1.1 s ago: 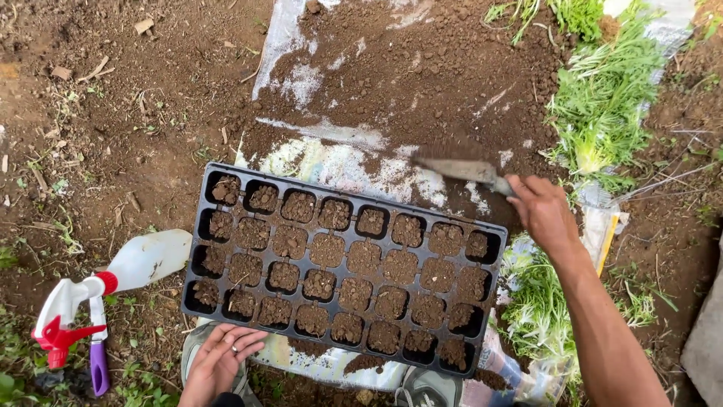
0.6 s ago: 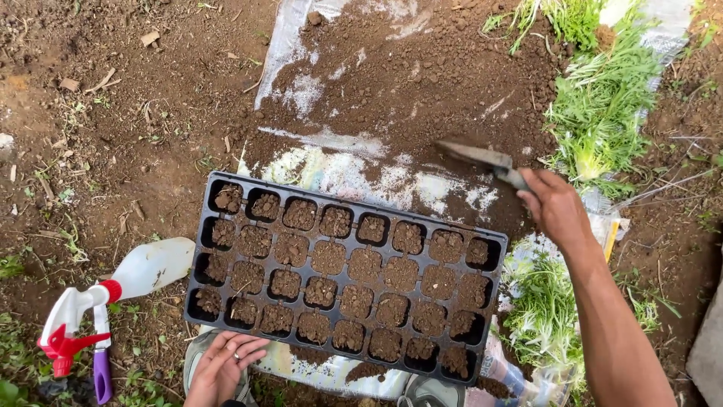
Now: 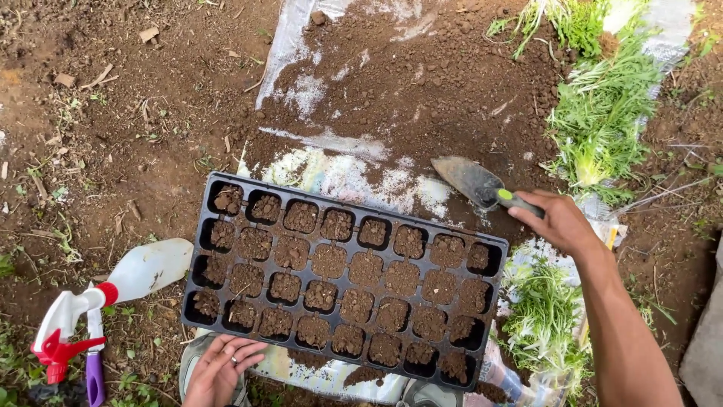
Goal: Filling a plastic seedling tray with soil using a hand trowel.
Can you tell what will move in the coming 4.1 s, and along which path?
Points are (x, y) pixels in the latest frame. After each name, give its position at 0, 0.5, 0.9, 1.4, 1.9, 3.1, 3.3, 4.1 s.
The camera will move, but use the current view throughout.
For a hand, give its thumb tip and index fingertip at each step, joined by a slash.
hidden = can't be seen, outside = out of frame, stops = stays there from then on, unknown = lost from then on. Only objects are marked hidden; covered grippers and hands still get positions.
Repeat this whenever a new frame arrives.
metal hand trowel with grey and green handle: (488, 190) (493, 165) (523, 101) (532, 89) (394, 242) (271, 233) (278, 249) (247, 262)
left hand: (230, 347)/(240, 339) (230, 348)/(238, 342) (230, 348)/(236, 342) (230, 349)/(238, 343) (225, 354)/(232, 351) (215, 362)/(220, 360) (214, 362)/(220, 360) (215, 361)/(228, 347)
right hand: (512, 214)/(509, 198) (515, 186)/(542, 217) (546, 119)/(546, 113) (547, 110)/(561, 93) (428, 261)/(426, 228) (296, 251)/(306, 205) (305, 266)/(305, 219) (281, 282)/(276, 255)

